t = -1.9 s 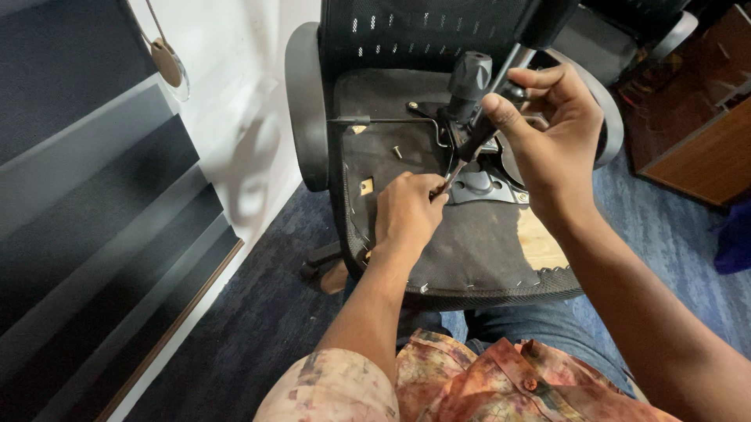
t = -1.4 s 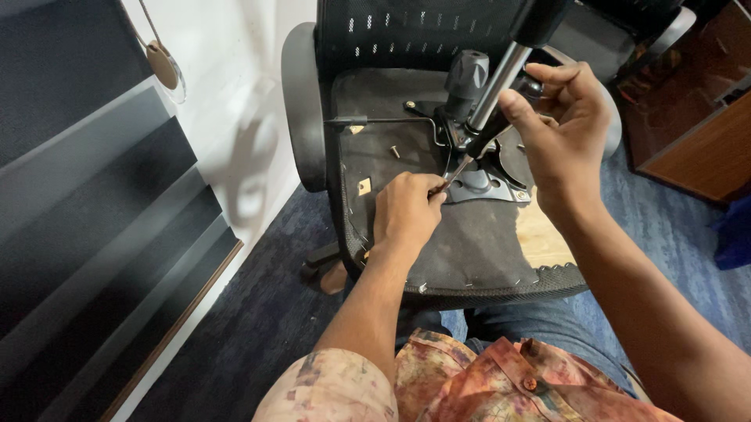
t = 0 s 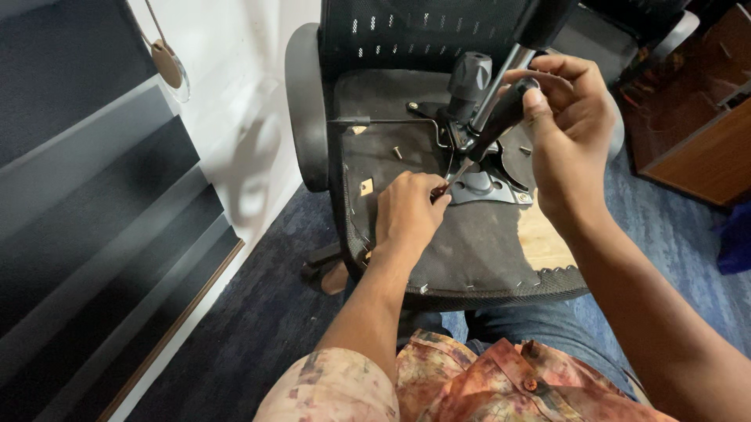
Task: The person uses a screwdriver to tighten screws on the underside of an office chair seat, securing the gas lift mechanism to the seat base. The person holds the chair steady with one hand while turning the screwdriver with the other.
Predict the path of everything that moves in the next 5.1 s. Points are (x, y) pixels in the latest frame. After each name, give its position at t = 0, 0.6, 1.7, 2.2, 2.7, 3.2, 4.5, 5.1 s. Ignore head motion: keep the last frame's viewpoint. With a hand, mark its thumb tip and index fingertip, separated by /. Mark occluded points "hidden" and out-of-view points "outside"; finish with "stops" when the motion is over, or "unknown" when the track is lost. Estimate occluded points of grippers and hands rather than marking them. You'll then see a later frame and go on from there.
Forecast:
right hand: (531, 93)/(536, 73) (532, 96)/(537, 78) (515, 85)/(524, 83) (510, 90)/(518, 86) (512, 86)/(523, 83) (512, 87)/(522, 85) (526, 90)/(528, 76) (522, 84)/(519, 77)

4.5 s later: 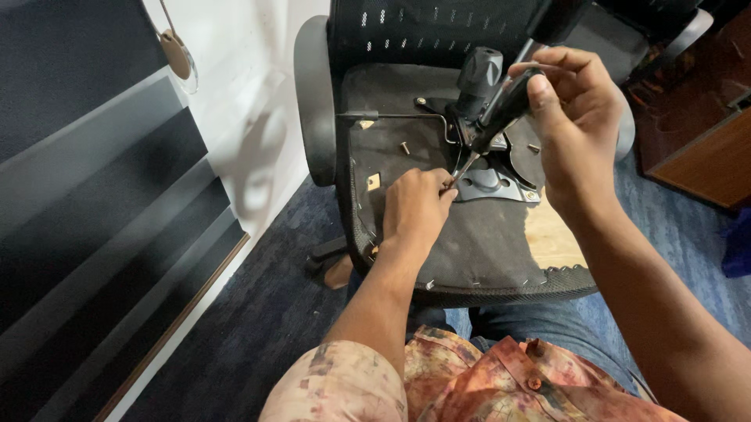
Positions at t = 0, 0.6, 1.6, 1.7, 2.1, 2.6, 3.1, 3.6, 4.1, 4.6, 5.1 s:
right hand: (539, 85)/(542, 71) (536, 79)/(532, 71) (529, 79)/(531, 64) (538, 76)/(538, 64) (540, 66)/(536, 50) (538, 73)/(534, 63) (528, 73)/(534, 61) (521, 68)/(537, 65) (517, 76)/(529, 68) (525, 82)/(535, 68) (530, 75)/(532, 64)

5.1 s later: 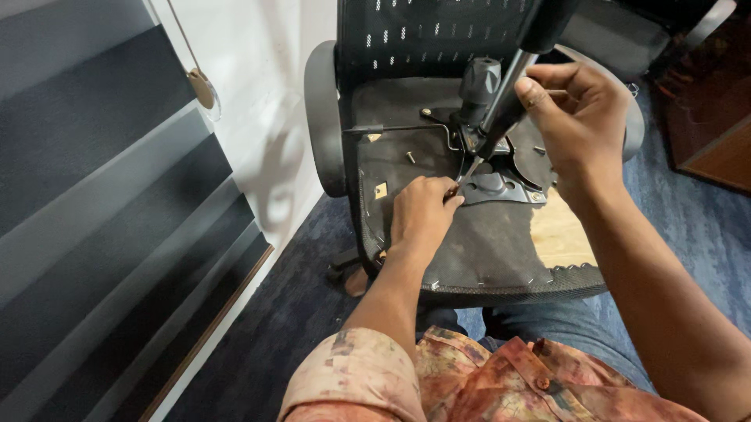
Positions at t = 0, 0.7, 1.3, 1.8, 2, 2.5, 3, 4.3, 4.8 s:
black-handled screwdriver: (496, 130) (490, 132) (491, 134) (490, 133) (481, 130) (488, 130) stops
right hand: (521, 84)/(523, 74) (520, 86)/(519, 75) (510, 86)/(515, 84) (506, 85)/(522, 78) (504, 90)/(516, 65) (516, 81)/(523, 76) (512, 82)/(512, 76) (519, 80)/(527, 77) (509, 84)/(519, 74)

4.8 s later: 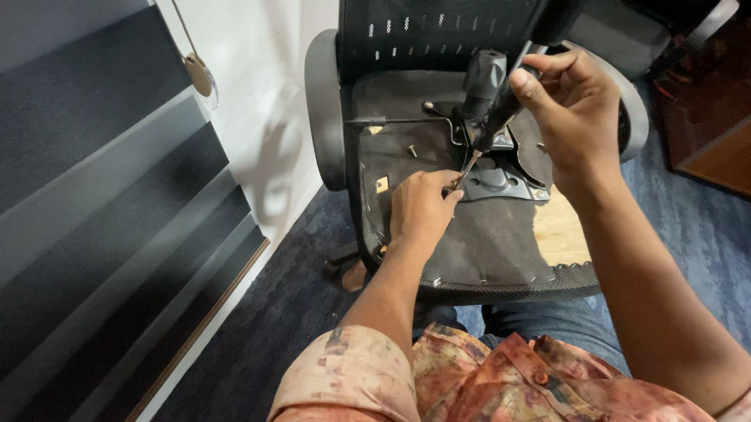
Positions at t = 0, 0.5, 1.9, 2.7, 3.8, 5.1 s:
right hand: (516, 76)/(526, 66) (518, 81)/(528, 74) (519, 76)/(527, 69) (518, 77)/(522, 68) (517, 80)/(521, 72) (518, 92)/(526, 75)

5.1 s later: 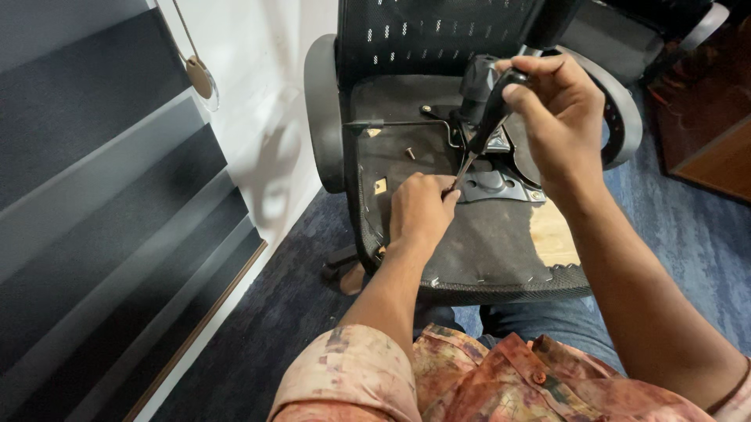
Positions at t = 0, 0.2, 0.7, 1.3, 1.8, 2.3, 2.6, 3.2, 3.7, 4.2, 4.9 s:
right hand: (513, 95)/(520, 79) (497, 96)/(522, 82) (500, 83)/(517, 76) (519, 79)/(519, 70) (526, 82)/(527, 76) (520, 85)/(532, 83) (523, 65)/(530, 73) (524, 85)/(530, 81) (523, 84)/(535, 77) (517, 91)/(525, 81) (517, 81)/(524, 79)

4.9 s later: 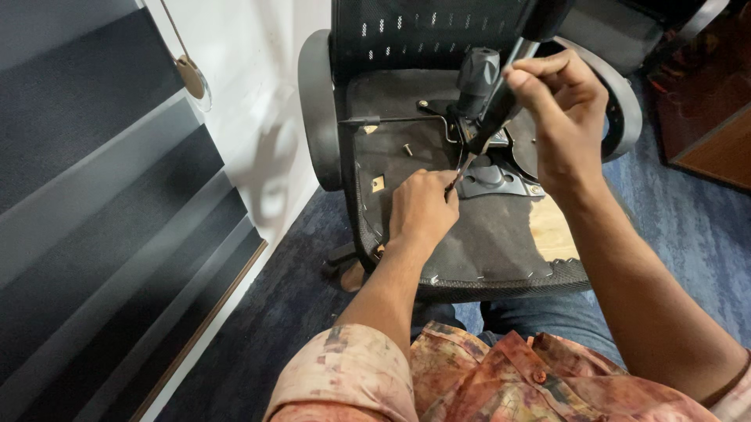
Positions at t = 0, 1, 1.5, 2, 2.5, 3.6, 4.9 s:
right hand: (514, 71)/(521, 70) (525, 81)/(521, 76) (521, 86)/(520, 73) (519, 91)/(526, 82) (511, 76)/(522, 70) (498, 80)/(522, 70) (499, 85)/(522, 79)

